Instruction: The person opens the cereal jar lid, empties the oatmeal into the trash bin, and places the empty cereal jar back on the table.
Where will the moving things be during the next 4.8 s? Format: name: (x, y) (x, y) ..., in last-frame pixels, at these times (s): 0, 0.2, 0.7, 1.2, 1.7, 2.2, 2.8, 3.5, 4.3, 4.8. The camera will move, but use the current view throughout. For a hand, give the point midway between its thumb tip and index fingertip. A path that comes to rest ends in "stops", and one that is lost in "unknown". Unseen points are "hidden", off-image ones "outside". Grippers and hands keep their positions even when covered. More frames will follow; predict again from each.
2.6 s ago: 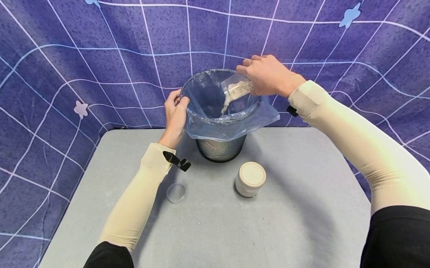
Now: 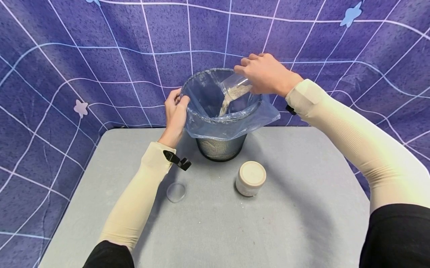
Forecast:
clear plastic cereal jar: (239, 84) (238, 85) (239, 87) (238, 88) (232, 79) (236, 83) (237, 84) (238, 83) (243, 73) (249, 72)
right hand: (241, 80) (241, 80) (239, 82) (237, 78) (234, 74) (238, 78) (239, 80) (240, 81) (242, 79) (244, 81)

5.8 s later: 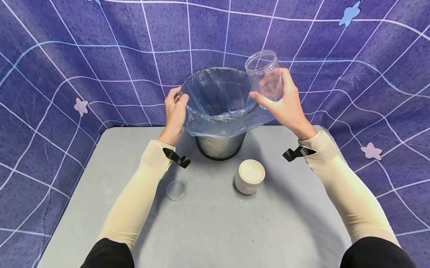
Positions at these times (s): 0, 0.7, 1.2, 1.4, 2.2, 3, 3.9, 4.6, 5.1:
clear plastic cereal jar: (265, 77) (271, 91) (269, 104) (269, 109) (261, 128) (242, 154) (218, 178) (208, 174) (207, 172)
right hand: (254, 86) (258, 98) (255, 108) (255, 112) (247, 131) (229, 158) (206, 182) (196, 178) (197, 175)

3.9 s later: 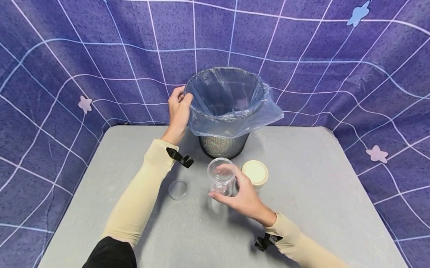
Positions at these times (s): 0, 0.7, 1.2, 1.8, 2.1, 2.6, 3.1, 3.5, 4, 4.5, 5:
clear plastic cereal jar: (222, 178) (211, 174) stops
right hand: (209, 182) (199, 178) (199, 175) (200, 175) (201, 175) (200, 176) (201, 177) (201, 177) (202, 175) (205, 173) (208, 170)

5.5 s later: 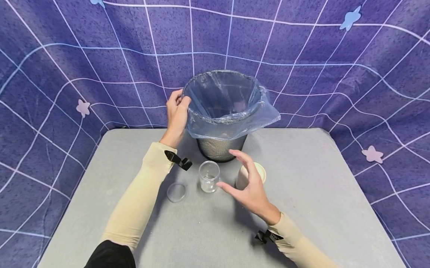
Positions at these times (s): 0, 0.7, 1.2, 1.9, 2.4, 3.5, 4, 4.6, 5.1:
left hand: (184, 95) (184, 95) (183, 95) (184, 96) (184, 96) (184, 96) (184, 95) (187, 92) (175, 91)
right hand: (221, 168) (251, 165) (259, 176) (249, 181) (244, 180) (241, 181) (241, 181) (244, 181) (248, 180)

